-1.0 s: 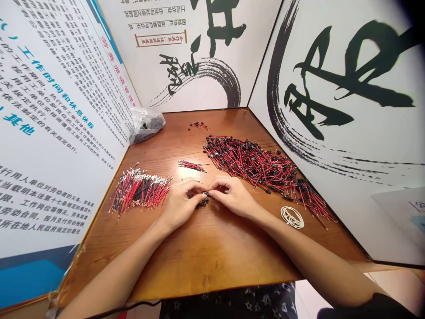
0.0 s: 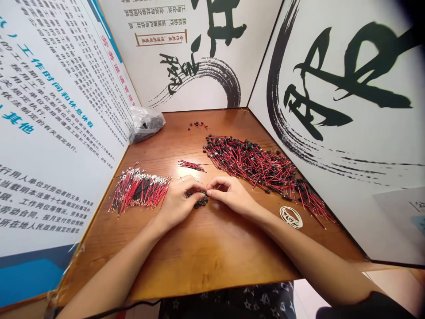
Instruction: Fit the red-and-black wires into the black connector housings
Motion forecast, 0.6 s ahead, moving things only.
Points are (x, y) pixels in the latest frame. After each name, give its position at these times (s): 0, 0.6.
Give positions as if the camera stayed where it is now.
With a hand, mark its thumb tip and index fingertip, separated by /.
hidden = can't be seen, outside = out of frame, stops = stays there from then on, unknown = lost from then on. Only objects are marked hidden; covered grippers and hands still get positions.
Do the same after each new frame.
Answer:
left hand: (203, 192)/(207, 193) (195, 184)/(198, 183)
right hand: (207, 191)/(208, 196) (216, 183)/(216, 190)

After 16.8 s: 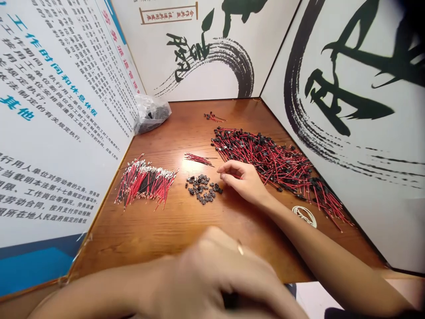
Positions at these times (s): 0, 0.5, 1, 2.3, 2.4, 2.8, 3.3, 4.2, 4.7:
small black connector housing: hidden hidden (190, 179) (204, 186) stops
red wire: (229, 173) (232, 169) (229, 170) (228, 181) (228, 181) (230, 181) (231, 181) (231, 190) hidden
right hand: (224, 176)/(220, 174) (226, 171)/(223, 168) (220, 171)/(222, 170) (217, 185)/(218, 184) (217, 185)/(217, 184) (218, 186)/(218, 185) (219, 185)/(218, 186) (225, 192)/(213, 195) (226, 194)/(213, 199)

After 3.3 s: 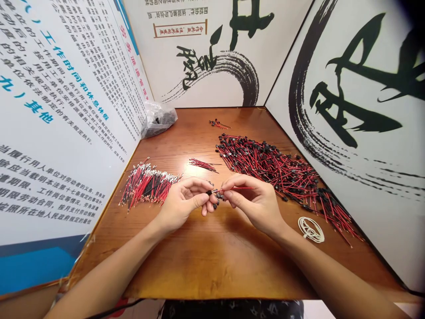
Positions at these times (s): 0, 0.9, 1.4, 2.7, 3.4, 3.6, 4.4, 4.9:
small black connector housing: (209, 192) (209, 194) (210, 195) (212, 201) (213, 203) (212, 202) (213, 205) (210, 201)
red wire: (237, 188) (237, 197) hidden (238, 203) (237, 210) (238, 213) (240, 212) (246, 207)
left hand: (214, 197)/(212, 190) (213, 196)/(214, 191) (213, 197)/(217, 194) (216, 204)/(215, 198) (217, 206)/(217, 201) (216, 206)/(217, 200) (217, 210)/(213, 201) (214, 204)/(205, 198)
right hand: (225, 191)/(224, 192) (230, 198)/(219, 201) (231, 200)/(219, 205) (222, 205)/(223, 204) (221, 207)/(218, 209) (220, 209)/(217, 209) (219, 209)/(218, 211) (225, 204)/(225, 206)

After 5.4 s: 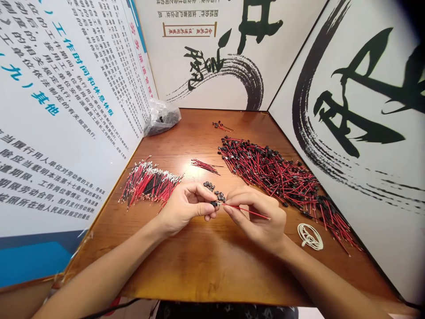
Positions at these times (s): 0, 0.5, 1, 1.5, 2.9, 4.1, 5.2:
small black connector housing: (214, 204) (217, 207) (218, 209) (215, 204) (220, 221) (211, 204) (205, 185)
red wire: (247, 211) (244, 215) (242, 215) (239, 211) (244, 242) (233, 215) (221, 182)
black wire: hidden hidden hidden hidden (209, 167) (218, 161) (234, 190)
left hand: (220, 209)/(212, 202) (221, 211)/(216, 204) (222, 214)/(216, 207) (219, 209)/(217, 203) (223, 229)/(221, 219) (215, 209)/(212, 201) (209, 190)/(200, 184)
right hand: (227, 208)/(225, 210) (224, 213)/(224, 214) (222, 213)/(224, 218) (219, 209)/(220, 210) (221, 171)/(222, 173) (227, 166)/(224, 168) (242, 194)/(243, 200)

